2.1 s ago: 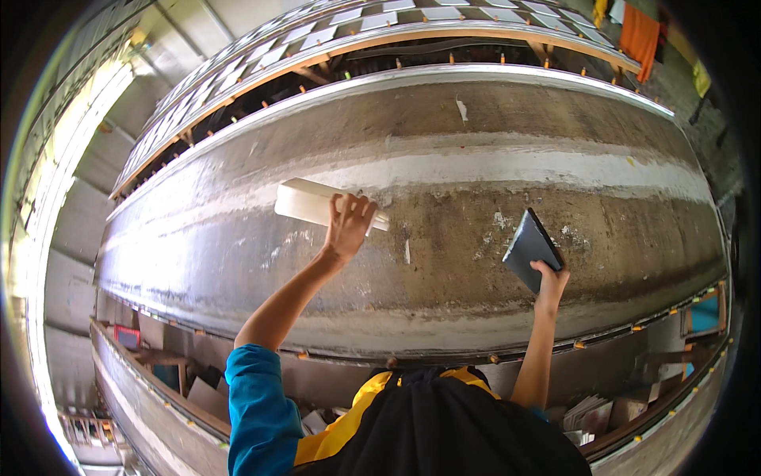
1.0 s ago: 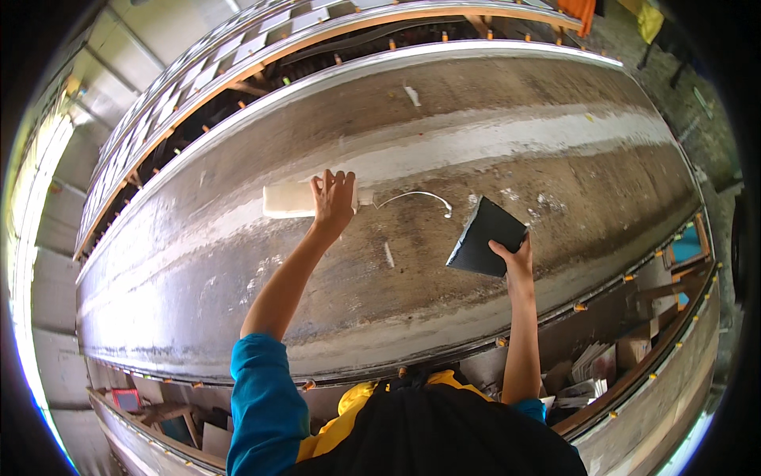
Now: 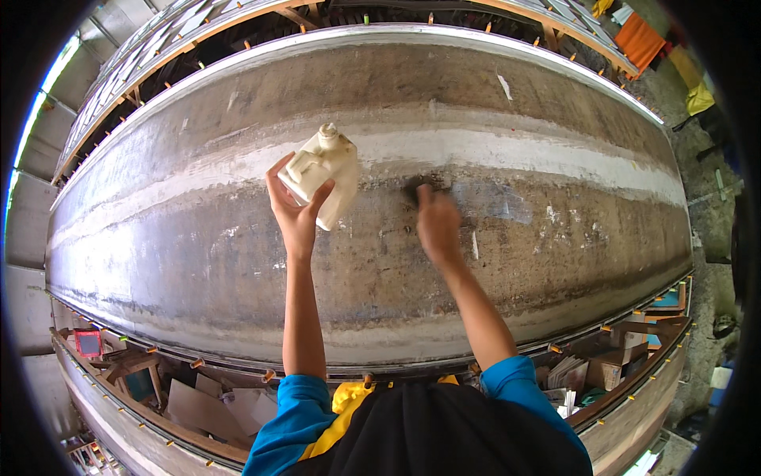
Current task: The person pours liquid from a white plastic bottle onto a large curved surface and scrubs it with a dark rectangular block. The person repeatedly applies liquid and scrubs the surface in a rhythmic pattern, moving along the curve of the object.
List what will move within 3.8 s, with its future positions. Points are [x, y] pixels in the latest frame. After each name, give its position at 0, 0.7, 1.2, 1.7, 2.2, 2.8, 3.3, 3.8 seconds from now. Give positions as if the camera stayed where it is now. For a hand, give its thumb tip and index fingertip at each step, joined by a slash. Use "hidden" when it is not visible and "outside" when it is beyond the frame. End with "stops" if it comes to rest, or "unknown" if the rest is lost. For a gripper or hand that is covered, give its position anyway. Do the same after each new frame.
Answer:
white plastic bottle: [323, 174] [300, 197] [342, 248] [419, 337] [424, 350] [416, 333] [434, 336] [459, 330]
dark rectangular scraper block: [419, 193] [426, 192] [464, 197] [467, 228] [463, 273] [476, 239] [506, 278] [471, 221]
left hand: [333, 183]/[290, 157] [312, 209]/[265, 185] [362, 256]/[302, 245] [442, 334]/[380, 353] [446, 348]/[390, 365] [441, 336]/[383, 348] [457, 335]/[402, 354] [481, 330]/[427, 354]
right hand: [429, 196]/[435, 189] [424, 199]/[415, 191] [465, 210]/[458, 203] [474, 228]/[468, 228] [470, 270]/[462, 269] [484, 238]/[471, 223] [512, 263]/[506, 265] [484, 223]/[477, 219]

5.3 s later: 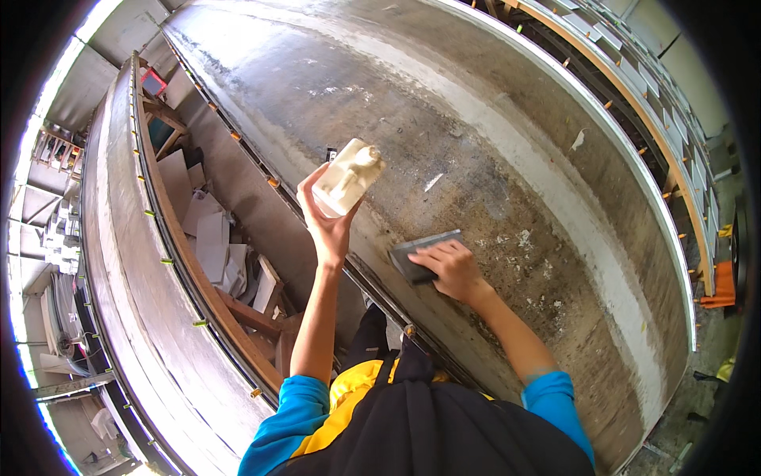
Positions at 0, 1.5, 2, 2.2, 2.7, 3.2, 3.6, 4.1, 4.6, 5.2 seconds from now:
white plastic bottle: [348, 177] [431, 194] [534, 178] [524, 156] [494, 138] [427, 77] [422, 88] [416, 89] [437, 100] [453, 121]
dark rectangular scraper block: [426, 256] [564, 293] [586, 340] [585, 347] [576, 266] [541, 216] [478, 174] [530, 231] [485, 196] [546, 273]
left hand: [366, 196]/[325, 167] [441, 248]/[471, 247] [541, 213]/[561, 223] [537, 181]/[559, 183] [488, 149]/[499, 109] [424, 88]/[415, 54] [421, 97]/[413, 66] [419, 100]/[411, 69] [436, 112]/[432, 79] [451, 131]/[449, 94]
right hand: [433, 251]/[415, 247] [560, 311]/[571, 300] [576, 353]/[585, 348] [576, 355]/[585, 353] [567, 268]/[583, 268] [533, 226]/[546, 220] [485, 186]/[494, 176] [536, 226]/[564, 242] [496, 212]/[508, 201] [530, 274]/[541, 275]

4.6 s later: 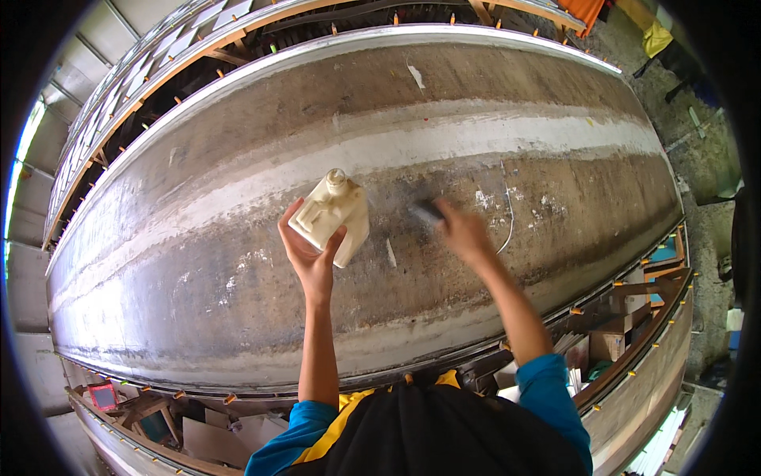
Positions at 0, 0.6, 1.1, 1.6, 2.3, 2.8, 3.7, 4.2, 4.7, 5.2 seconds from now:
white plastic bottle: [332, 215] [364, 215] [387, 214] [402, 244] [385, 241] [336, 252] [365, 274] [371, 268] [381, 234] [375, 226]
dark rectangular scraper block: [428, 214] [519, 201] [511, 176] [474, 165] [514, 207] [442, 289] [514, 211] [462, 201] [532, 245] [519, 214]
left hand: [348, 228]/[303, 201] [375, 226]/[330, 196] [395, 227]/[346, 198] [411, 258]/[358, 222] [392, 258]/[347, 216] [336, 264]/[294, 223] [374, 289]/[331, 253] [379, 277]/[339, 236] [410, 249]/[431, 219] [410, 238]/[418, 202]
right hand: [449, 215]/[446, 196] [513, 217]/[518, 207] [504, 196]/[506, 182] [489, 178]/[480, 164] [512, 226]/[516, 217] [445, 300]/[451, 281] [510, 224]/[521, 210] [464, 220]/[455, 208] [534, 261]/[543, 248] [520, 228]/[528, 212]

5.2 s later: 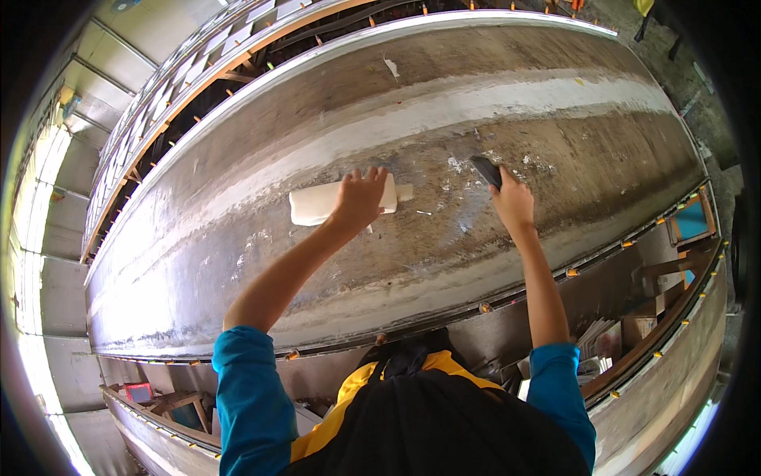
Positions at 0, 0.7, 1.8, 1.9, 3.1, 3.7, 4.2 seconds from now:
white plastic bottle: [342, 200] [313, 215] [301, 239] [301, 241] [338, 245] [358, 256] [364, 233]
dark rectangular scraper block: [487, 173] [415, 191] [383, 245] [388, 260] [517, 182] [452, 224] [466, 242]
left hand: [378, 208]/[377, 174] [321, 215]/[281, 192] [313, 233]/[274, 224] [311, 236]/[271, 227] [350, 247]/[311, 225] [369, 250]/[327, 247] [377, 231]/[332, 219]
right hand: [491, 187]/[497, 170] [428, 195]/[412, 182] [402, 239]/[385, 233] [407, 257]/[389, 252] [519, 184]/[529, 162] [463, 223]/[453, 211] [479, 245]/[469, 231]

